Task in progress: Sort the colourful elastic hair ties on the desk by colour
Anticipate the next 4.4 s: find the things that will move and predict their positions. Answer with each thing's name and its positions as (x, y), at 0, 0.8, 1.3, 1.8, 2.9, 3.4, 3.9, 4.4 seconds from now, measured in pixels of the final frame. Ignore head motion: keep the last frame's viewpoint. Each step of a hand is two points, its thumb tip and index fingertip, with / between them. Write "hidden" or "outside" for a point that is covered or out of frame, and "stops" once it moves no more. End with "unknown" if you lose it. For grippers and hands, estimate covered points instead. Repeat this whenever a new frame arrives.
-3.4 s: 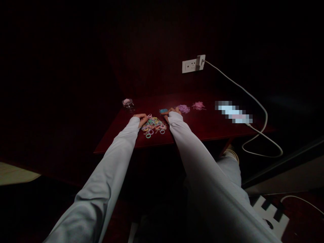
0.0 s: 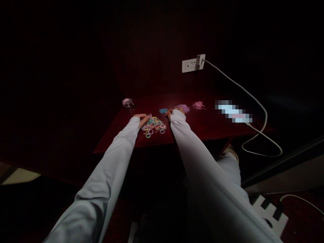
left hand: (150, 116)/(145, 122) (150, 116)/(145, 122) (149, 115)/(147, 120) (145, 112)/(145, 115) (145, 117)/(143, 120) (145, 121)/(146, 121) (147, 124)/(145, 123) (145, 121)/(144, 122)

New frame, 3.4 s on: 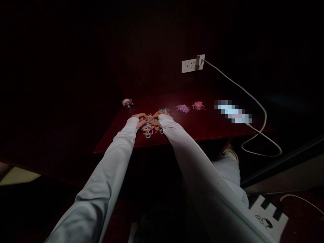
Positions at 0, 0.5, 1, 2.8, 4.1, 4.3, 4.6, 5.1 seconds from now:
left hand: (145, 121)/(146, 121) (147, 124)/(145, 123) (145, 122)/(144, 122) (147, 118)/(147, 119) (150, 118)/(149, 120) (150, 118)/(150, 120) (149, 114)/(149, 120) (149, 115)/(149, 119)
right hand: (147, 123)/(149, 122) (147, 124)/(149, 122) (148, 122)/(149, 121) (143, 118)/(150, 120) (146, 114)/(148, 115) stops

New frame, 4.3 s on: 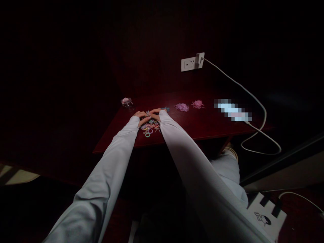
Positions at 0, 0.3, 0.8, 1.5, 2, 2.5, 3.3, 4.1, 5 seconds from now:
left hand: (150, 117)/(149, 119) (148, 113)/(148, 119) (148, 114)/(148, 118) (148, 114)/(148, 116) (146, 112)/(147, 118) (147, 112)/(147, 117) (146, 111)/(146, 117) (145, 110)/(142, 117) (147, 111)/(144, 119)
right hand: (146, 113)/(147, 114) (147, 112)/(146, 113) (146, 112)/(147, 113) (146, 113)/(148, 114) (144, 113)/(150, 115) (143, 113)/(153, 115) (141, 111)/(148, 115) (145, 106)/(149, 114) (142, 108)/(149, 116)

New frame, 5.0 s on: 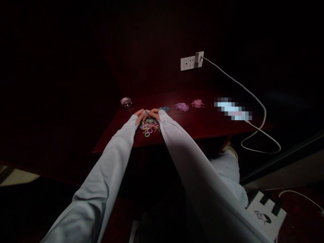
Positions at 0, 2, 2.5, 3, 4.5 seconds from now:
small blue hair tie: (147, 111) (151, 108) (165, 107) (164, 110) hidden
right hand: (141, 108)/(148, 115) (147, 104)/(152, 112) (164, 105)/(165, 110) (162, 103)/(163, 114) unknown

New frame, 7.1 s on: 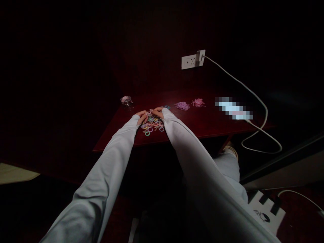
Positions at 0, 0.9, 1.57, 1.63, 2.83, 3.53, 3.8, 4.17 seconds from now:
small blue hair tie: (149, 111) (151, 112) (165, 106) (166, 106) (167, 108) hidden hidden hidden

